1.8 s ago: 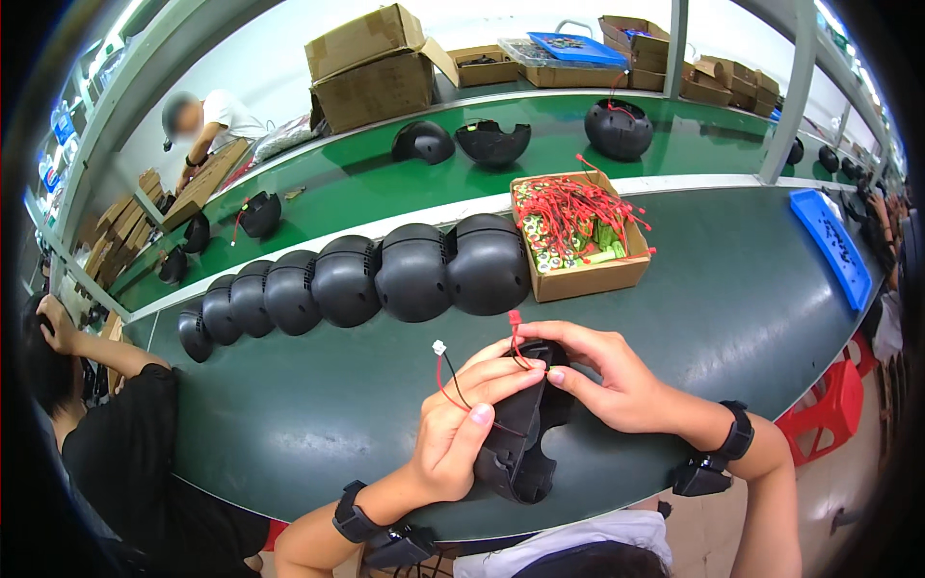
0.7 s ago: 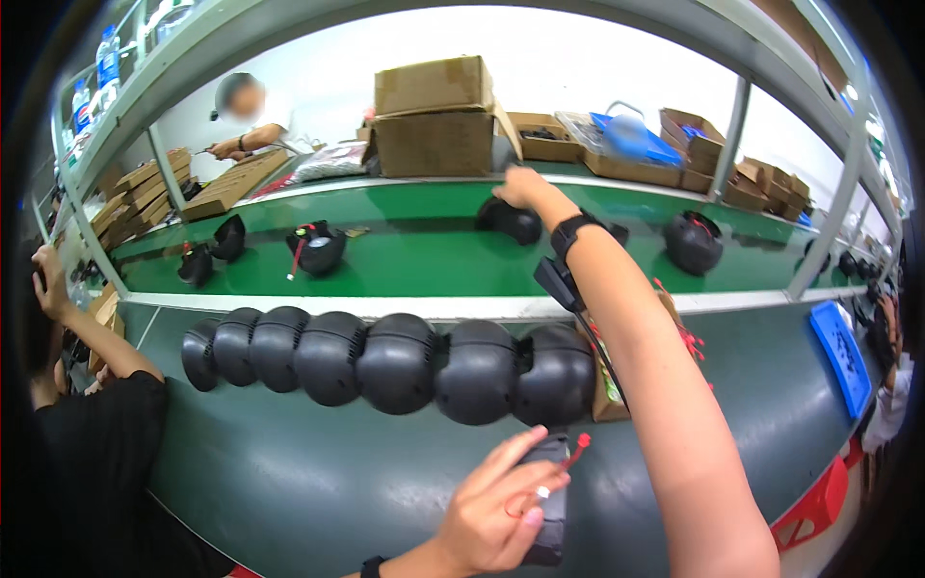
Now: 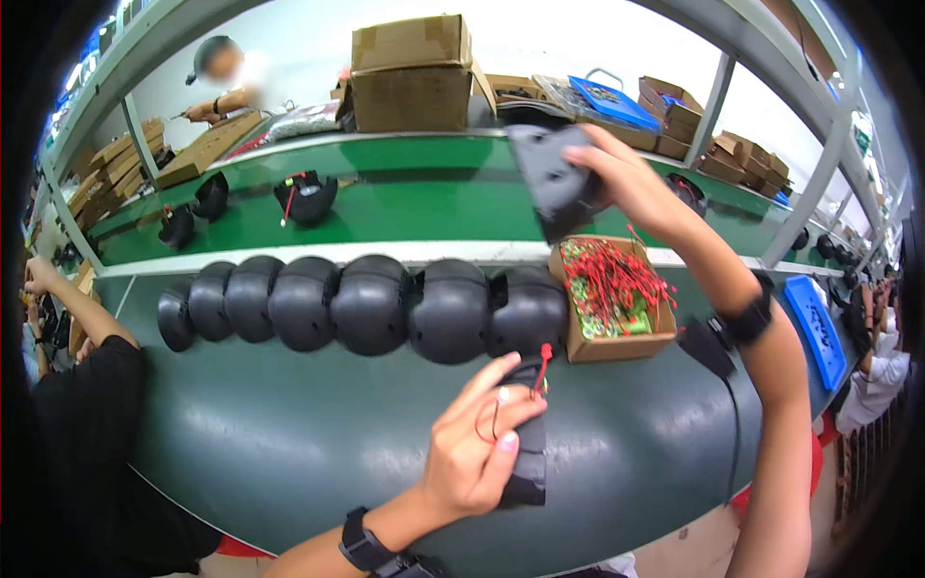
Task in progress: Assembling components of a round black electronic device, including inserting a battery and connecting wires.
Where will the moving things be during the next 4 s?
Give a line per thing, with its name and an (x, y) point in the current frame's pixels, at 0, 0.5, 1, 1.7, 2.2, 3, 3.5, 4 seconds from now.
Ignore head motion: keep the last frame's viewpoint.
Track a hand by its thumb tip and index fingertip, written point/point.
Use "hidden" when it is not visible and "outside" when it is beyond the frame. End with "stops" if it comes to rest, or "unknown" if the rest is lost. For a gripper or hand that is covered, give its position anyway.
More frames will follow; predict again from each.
black half shell with battery and wires: (520, 441) (531, 458) (517, 469) (538, 496) (558, 420) (535, 400) (587, 139) (682, 229)
plain black half shell: (556, 176) (614, 467) (605, 466) (619, 489) (603, 463) (548, 469) (584, 171) (674, 247)
left hand: (510, 429)/(538, 404) (540, 459)/(566, 438) (534, 467)/(565, 433) (550, 487)/(585, 464) (515, 476)/(531, 384) (445, 427)/(488, 337) (501, 431)/(466, 458) (502, 437)/(468, 460)
right hand: (572, 153)/(565, 145) (588, 458)/(584, 385) (583, 477)/(570, 391) (651, 418)/(549, 404) (645, 394)/(597, 363) (572, 514)/(600, 353) (567, 174)/(597, 135) (621, 178)/(633, 153)

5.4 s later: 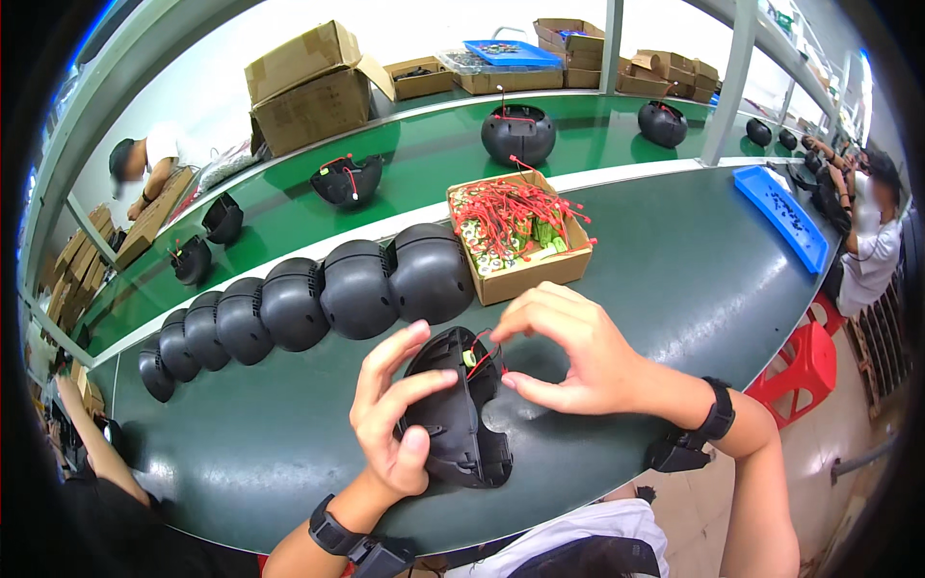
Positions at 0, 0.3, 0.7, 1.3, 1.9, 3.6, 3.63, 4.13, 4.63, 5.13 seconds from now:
black half shell with battery and wires: (455, 409) (479, 400) (473, 395) (484, 421) (488, 362) (479, 407) (479, 406) (415, 383) (413, 379) (440, 398)
plain black half shell: (429, 273) (429, 273) (429, 273) (429, 273) (429, 273) (429, 273) (429, 273) (429, 273) (423, 227) (525, 391)
left hand: (427, 431)/(449, 370) (483, 446)/(484, 389) (489, 455)/(488, 395) (484, 440)/(500, 414) (498, 450)/(499, 410) (441, 405)/(486, 363) (439, 405)/(485, 364) (381, 380)/(425, 340) (390, 366)/(420, 329) (444, 406)/(470, 368)
right hand: (512, 371)/(511, 343) (517, 392)/(518, 380) (540, 427)/(554, 410) (512, 439)/(483, 374) (453, 478)/(454, 467) (504, 358)/(475, 324) (504, 360)/(475, 325) (418, 245)/(411, 205) (401, 159)/(408, 162) (528, 356)/(507, 310)

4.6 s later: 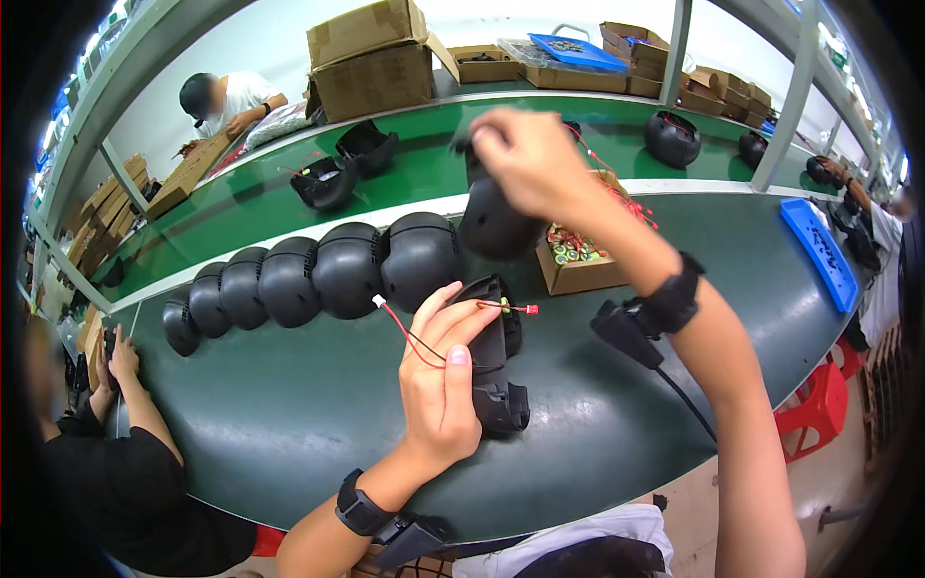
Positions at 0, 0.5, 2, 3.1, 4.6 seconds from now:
black half shell with battery and wires: (488, 361) (524, 383) (548, 391) (673, 141) (660, 153)
plain black half shell: (499, 210) (585, 383) (605, 401) (669, 164) (660, 169)
black half shell with battery and wires: (559, 142) (559, 142) (559, 142) (559, 142) (516, 371)
left hand: (466, 345)/(495, 312) (521, 391)/(542, 356) (542, 428)/(566, 380) (510, 410)/(517, 378) (540, 396)/(526, 352)
right hand: (489, 138)/(490, 143) (599, 350)/(579, 303) (605, 348)/(545, 321) (706, 140)/(702, 146) (542, 365)/(527, 370)

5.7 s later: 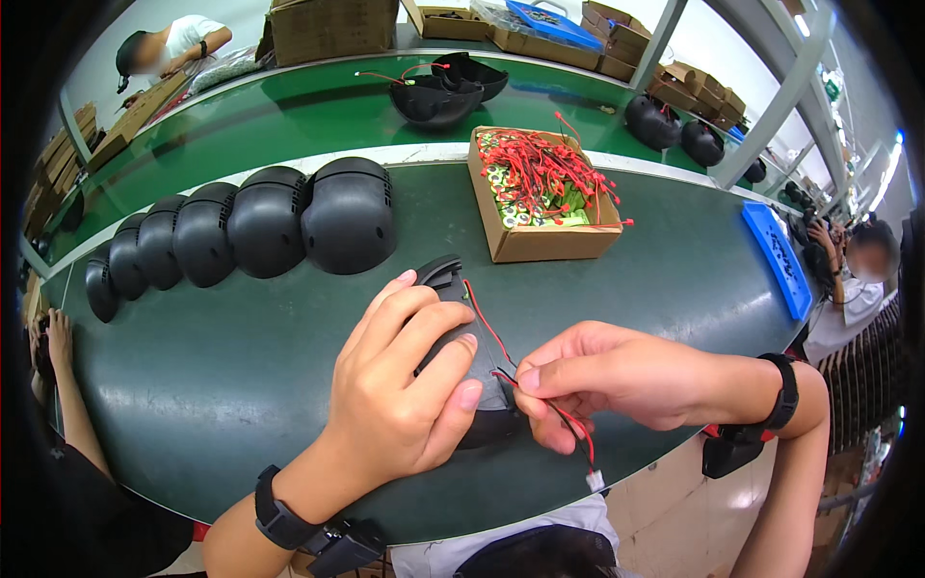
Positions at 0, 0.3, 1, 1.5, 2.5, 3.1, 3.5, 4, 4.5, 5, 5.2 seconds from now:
black half shell with battery and wires: (465, 354) (449, 358) (448, 371) (441, 376) (450, 393) (431, 393) (429, 397) (426, 399) (431, 404) stops
left hand: (477, 387)/(464, 348) (502, 426)/(481, 379) (479, 405)/(473, 376) (465, 401)/(477, 361) (466, 415)/(503, 365) (465, 396)/(499, 338) (473, 398)/(503, 343) (472, 400)/(495, 351) (476, 407)/(498, 357) (480, 412)/(504, 368) (484, 411)/(513, 361)
right hand: (518, 384)/(527, 427) (491, 424)/(518, 482) (509, 382)/(500, 375) (530, 404)/(518, 382) (548, 375)/(530, 343) (512, 336)/(480, 285) (518, 332)/(482, 290) (519, 331)/(479, 283) (517, 353)/(496, 305) stops

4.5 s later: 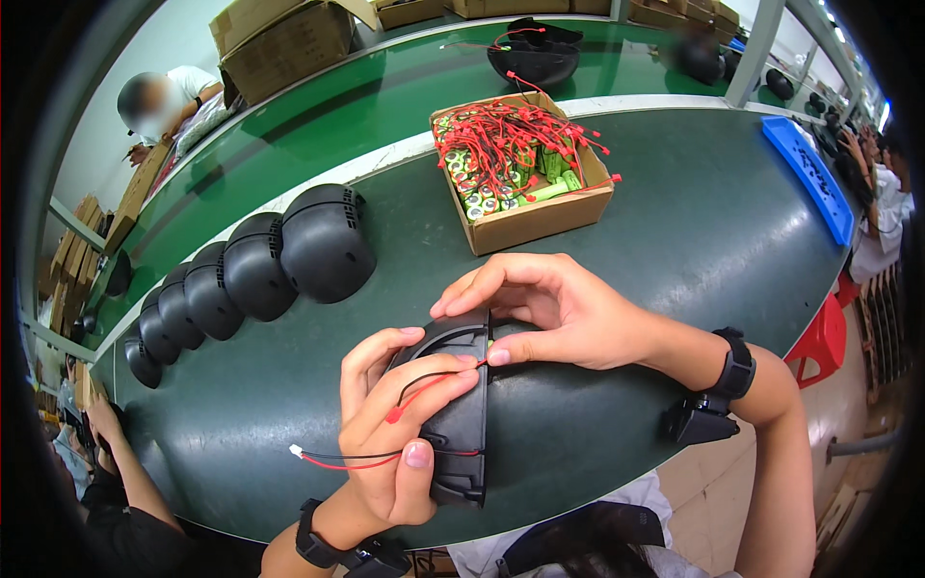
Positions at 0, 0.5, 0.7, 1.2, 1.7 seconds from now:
black half shell with battery and wires: (448, 407) (449, 413) (452, 409) (411, 374) (406, 361)
plain black half shell: (546, 33) (546, 33) (546, 33) (546, 33) outside
left hand: (436, 438)/(471, 373) (440, 443)/(482, 383) (447, 440)/(488, 376) (400, 433)/(431, 370) (400, 424)/(429, 371)
right hand: (493, 365)/(461, 317) (500, 368)/(463, 316) (497, 370)/(461, 319) outside (624, 29)/(625, 32)

